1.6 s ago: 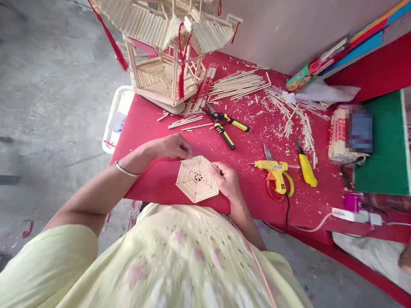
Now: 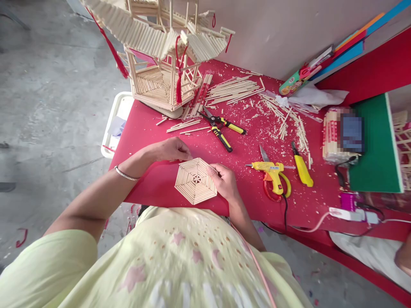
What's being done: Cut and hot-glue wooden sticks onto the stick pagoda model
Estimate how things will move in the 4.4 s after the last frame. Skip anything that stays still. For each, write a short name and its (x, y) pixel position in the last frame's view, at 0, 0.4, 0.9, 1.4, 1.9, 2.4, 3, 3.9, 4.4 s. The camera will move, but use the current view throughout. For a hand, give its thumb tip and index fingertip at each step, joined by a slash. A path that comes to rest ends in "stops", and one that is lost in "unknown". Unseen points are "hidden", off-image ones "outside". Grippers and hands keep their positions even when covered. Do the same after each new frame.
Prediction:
hexagonal wooden stick panel: (196, 180) (201, 167) (194, 174) stops
thin wooden stick: hidden hidden hidden hidden hidden (183, 159) (188, 149) stops
left hand: (192, 161)/(187, 163) (188, 145)/(186, 145) (193, 163)/(190, 153) (181, 145)/(179, 148) (177, 138)/(175, 144) (185, 140)/(188, 150) (183, 148)/(185, 149) (181, 150)/(186, 153) (181, 151)/(186, 154)
right hand: (208, 168)/(205, 171) (218, 164)/(214, 165) (210, 182)/(215, 196) (245, 99)/(240, 101) (245, 94)/(244, 99) (182, 165)/(171, 160) (219, 149)/(214, 144) (209, 154)/(203, 151) (209, 154)/(203, 152)

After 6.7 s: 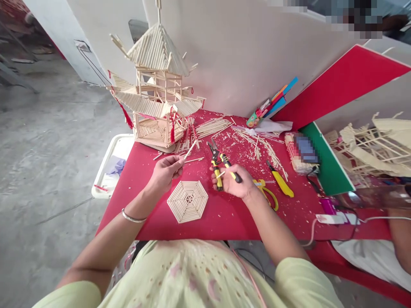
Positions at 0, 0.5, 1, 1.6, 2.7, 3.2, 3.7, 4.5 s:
thin wooden stick: (186, 155) (191, 147) (197, 149) (201, 145) (201, 148) (198, 142) (196, 143) (192, 178)
black and yellow cutting pliers: (220, 164) (216, 164) (210, 161) (211, 159) (212, 160) (217, 163) (220, 157) (215, 157)
left hand: (187, 160)/(183, 163) (194, 151)/(189, 154) (201, 150)/(196, 152) (203, 149)/(200, 155) (203, 151)/(199, 155) (203, 146)/(202, 143) (202, 143)/(199, 140) (196, 178)/(196, 177)
right hand: (226, 171)/(218, 173) (219, 182)/(218, 158) (215, 178)/(212, 155) (214, 174)/(212, 155) (217, 178)/(213, 153) (223, 180)/(206, 169) (221, 170)/(212, 166) (199, 175)/(197, 175)

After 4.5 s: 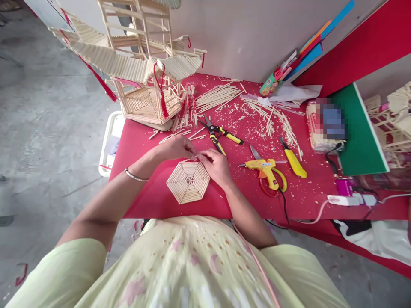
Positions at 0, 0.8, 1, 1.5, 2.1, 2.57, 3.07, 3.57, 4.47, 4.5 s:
thin wooden stick: (190, 159) (190, 161) (190, 161) (190, 162) (190, 162) (189, 162) (189, 162) (189, 162) (181, 145) (181, 144)
yellow hot glue gun: (263, 168) (263, 168) (263, 168) (263, 168) (263, 168) (263, 168) (263, 167) (268, 155) (215, 148) (215, 148)
left hand: (195, 159)/(195, 158) (190, 160)/(191, 162) (190, 161)/(191, 163) (190, 162)/(192, 164) (190, 162)/(191, 164) (189, 162)/(191, 164) (189, 162)/(191, 165) (188, 162)/(191, 164) (183, 143)/(178, 145) (183, 142)/(178, 144)
right hand: (198, 156)/(196, 156) (203, 160)/(198, 158) (203, 162)/(198, 160) (202, 163)/(198, 160) (202, 163)/(197, 160) (208, 165)/(202, 161) (270, 182)/(274, 172) (262, 170)/(264, 163) (213, 156)/(220, 151) (214, 155)/(221, 151)

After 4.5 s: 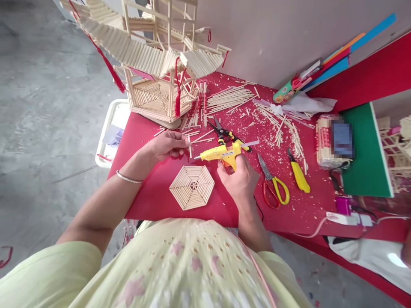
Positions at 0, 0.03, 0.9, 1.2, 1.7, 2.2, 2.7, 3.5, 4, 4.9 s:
hexagonal wooden stick panel: (193, 187) (193, 187) (193, 187) (193, 186) (199, 192) (201, 198) stops
thin wooden stick: (190, 147) (190, 147) (173, 152) (172, 172) (176, 175) (172, 192) (171, 194) stops
yellow hot glue gun: (224, 154) (224, 153) (222, 154) (222, 155) (232, 167) (239, 183) (239, 186) (243, 186) (257, 188) (263, 187)
left hand: (193, 146)/(186, 147) (192, 145)/(186, 146) (175, 157)/(174, 158) (184, 177)/(175, 174) (189, 182)/(181, 183) (185, 195)/(181, 193) (186, 197)/(181, 196) (185, 197)/(179, 194) stops
right hand: (222, 162)/(230, 158) (223, 162)/(230, 158) (222, 163)/(227, 160) (223, 164)/(228, 161) (233, 178)/(238, 174) (242, 196)/(247, 188) (244, 199)/(248, 192) (250, 201)/(252, 195) (262, 203)/(264, 198) (266, 202)/(269, 197)

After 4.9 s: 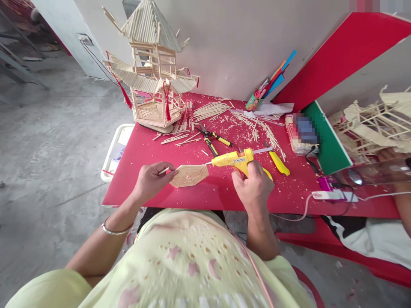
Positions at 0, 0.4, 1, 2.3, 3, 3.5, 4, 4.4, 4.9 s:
hexagonal wooden stick panel: (189, 175) (189, 176) (184, 172) (178, 169) stops
thin wooden stick: (164, 171) (163, 171) (156, 165) (176, 152) (177, 155) stops
yellow hot glue gun: (236, 160) (234, 165) (232, 171) stops
left hand: (175, 172)/(172, 173) (174, 172)/(171, 173) (166, 164)/(163, 167) (181, 151)/(182, 151) (181, 155)/(182, 156) (182, 155)/(181, 157) stops
right hand: (239, 169)/(242, 166) (233, 174)/(238, 170) (196, 173)/(197, 175) (189, 164)/(189, 168) (188, 166)/(190, 169) stops

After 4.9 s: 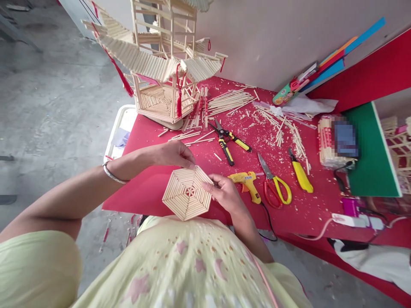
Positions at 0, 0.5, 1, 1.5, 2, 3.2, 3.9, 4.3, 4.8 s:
hexagonal wooden stick panel: (188, 192) (188, 193) (189, 194) (204, 171) (200, 156) (197, 156) (196, 157) (189, 168) (192, 185)
left hand: (195, 170)/(193, 169) (194, 171)/(193, 170) (196, 172)/(192, 171) (178, 137)/(184, 146) (192, 162)/(195, 156) (192, 162)/(193, 153) (192, 161)/(193, 154) (185, 167)/(183, 168) (196, 197)/(199, 184)
right hand: (201, 186)/(201, 186) (201, 186)/(203, 189) (201, 186)/(204, 189) (220, 171)/(218, 170) (222, 169)/(221, 155) (228, 182)/(225, 172) (197, 200)/(197, 200) (204, 210)/(210, 222) (205, 206)/(200, 192)

